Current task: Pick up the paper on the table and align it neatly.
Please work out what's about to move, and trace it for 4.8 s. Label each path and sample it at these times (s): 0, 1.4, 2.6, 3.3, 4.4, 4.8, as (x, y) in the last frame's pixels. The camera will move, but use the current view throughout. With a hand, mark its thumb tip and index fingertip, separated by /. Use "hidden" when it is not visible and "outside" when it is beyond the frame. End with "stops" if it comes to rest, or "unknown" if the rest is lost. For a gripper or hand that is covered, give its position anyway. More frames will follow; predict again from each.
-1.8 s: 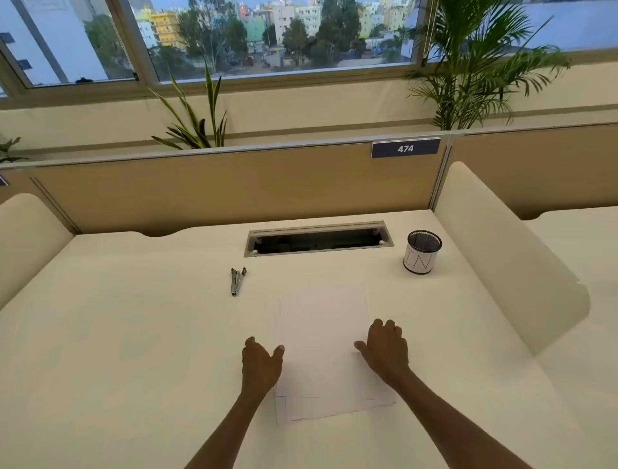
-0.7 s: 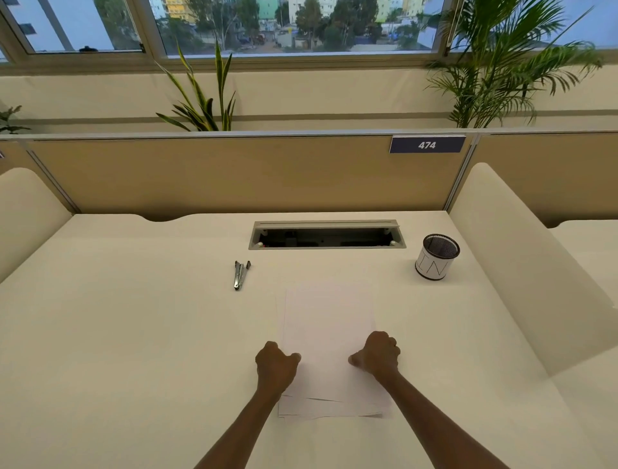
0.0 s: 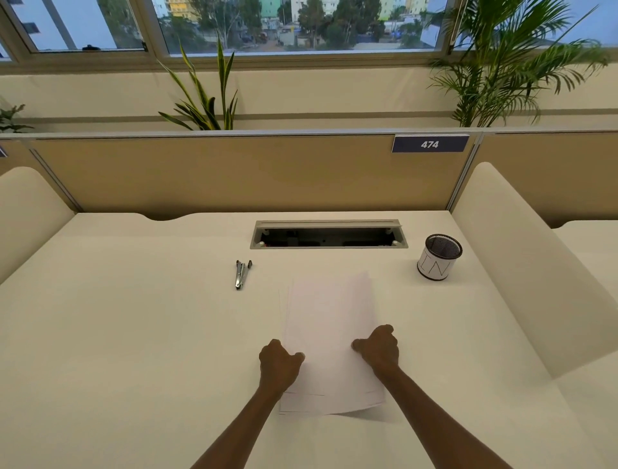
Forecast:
stack of white paper sheets: (330, 340) (342, 292) (346, 292) (343, 298) (295, 310) (257, 330)
left hand: (302, 353)/(285, 357) (295, 289)/(292, 280) (297, 279)/(302, 278) (301, 282)/(298, 274) (249, 307)/(255, 304) (202, 314)/(174, 316)
right hand: (355, 346)/(379, 337) (375, 292)/(379, 278) (378, 283)/(382, 273) (373, 285)/(379, 272) (328, 268)/(325, 271) (281, 284)/(279, 291)

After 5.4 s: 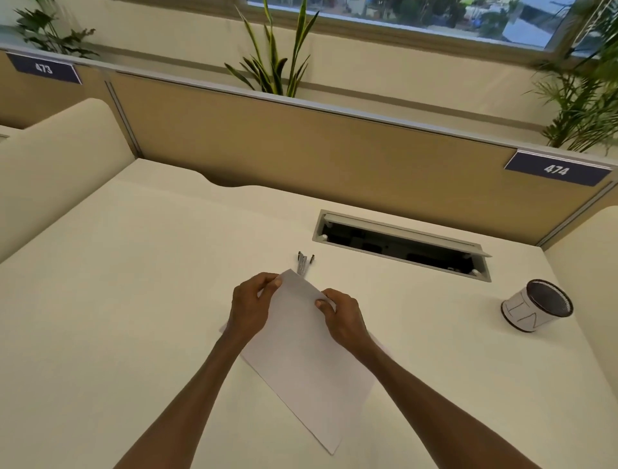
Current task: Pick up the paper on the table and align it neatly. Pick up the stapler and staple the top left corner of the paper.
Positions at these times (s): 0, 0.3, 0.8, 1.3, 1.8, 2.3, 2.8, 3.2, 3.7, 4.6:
stack of white paper sheets: (305, 356) (295, 352) (290, 344) (290, 345) (298, 341) (308, 347) (313, 349) stops
small metal stapler: (304, 264) (304, 264) (304, 263) (303, 260) (305, 243) (320, 260) (324, 268) stops
left hand: (277, 281)/(282, 281) (266, 282)/(270, 282) (260, 276)/(263, 277) (261, 277)/(263, 283) (268, 273)/(269, 273) (284, 273)/(285, 274) (295, 272)/(300, 273) stops
right hand: (322, 301)/(319, 308) (309, 281)/(318, 302) (296, 261)/(312, 251) (304, 262)/(308, 258) (304, 243)/(303, 239) (315, 266)/(312, 259) (318, 274)/(312, 263) (323, 271)/(318, 262) stops

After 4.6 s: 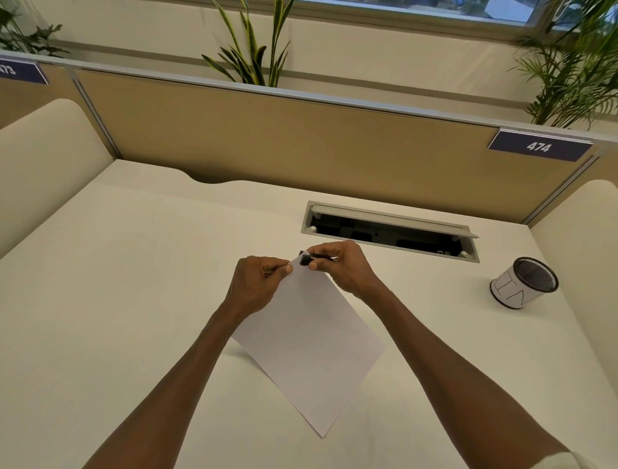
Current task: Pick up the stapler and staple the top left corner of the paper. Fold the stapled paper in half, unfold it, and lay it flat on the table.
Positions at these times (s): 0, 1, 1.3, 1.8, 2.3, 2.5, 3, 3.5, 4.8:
stack of white paper sheets: (309, 341) (302, 345) (297, 347) (293, 346) (293, 343) (295, 334) (358, 321) (433, 306) (464, 300)
small metal stapler: (314, 257) (326, 252) (312, 251) (293, 255) stops
left hand: (288, 265)/(292, 265) (277, 271)/(281, 271) (272, 274)/(276, 273) (267, 275)/(272, 274) (273, 270)/(278, 270) (284, 263)/(289, 261) (344, 247)/(342, 241) (386, 253)/(363, 229) (420, 235)/(402, 231)
right hand: (309, 261)/(306, 252) (327, 259)/(326, 262) (309, 259)/(318, 260) (288, 256)/(299, 254) (292, 235)/(297, 261) (309, 260)/(305, 275) (375, 277)/(370, 273) (500, 258)/(494, 246) (558, 269)/(532, 254)

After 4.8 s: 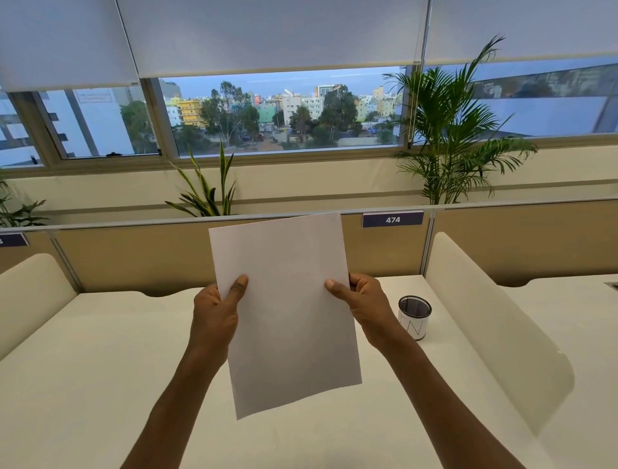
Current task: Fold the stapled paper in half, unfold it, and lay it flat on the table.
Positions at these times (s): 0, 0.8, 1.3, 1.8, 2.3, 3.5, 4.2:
stack of white paper sheets: (288, 311) (306, 283) (296, 292) (318, 298) (317, 302) (317, 304) (290, 259)
left hand: (243, 276)/(246, 280) (326, 270)/(298, 256) (284, 265)/(294, 262) (272, 268)/(287, 269) (270, 276)/(286, 278) (274, 278)/(288, 277) (288, 264)/(293, 256)
right hand: (329, 281)/(326, 278) (316, 269)/(318, 272) (287, 293)/(292, 274) (364, 257)/(357, 262) (359, 271)/(358, 265) (353, 276)/(364, 267) (281, 325)/(305, 288)

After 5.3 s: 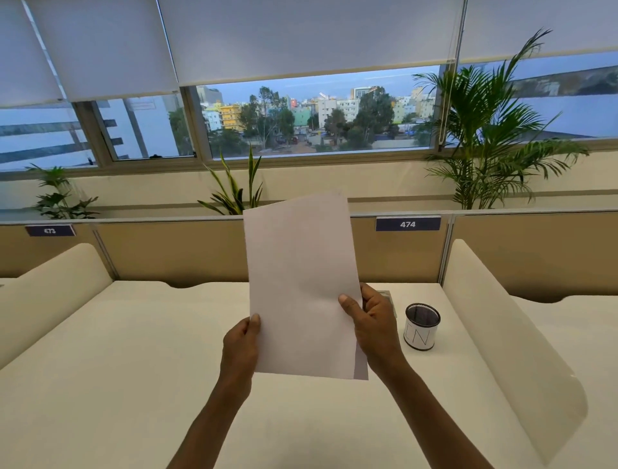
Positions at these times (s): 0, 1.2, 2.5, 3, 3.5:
stack of white paper sheets: (303, 288) (210, 283) (198, 299) stops
left hand: (256, 314)/(268, 330) (169, 326)/(171, 322) (166, 318)/(166, 320) (167, 314)/(167, 315) (167, 317)/(156, 317)
right hand: (343, 296)/(337, 284) (253, 316)/(250, 316) (211, 324)/(218, 317) (215, 320)/(222, 313) (210, 320)/(214, 318)

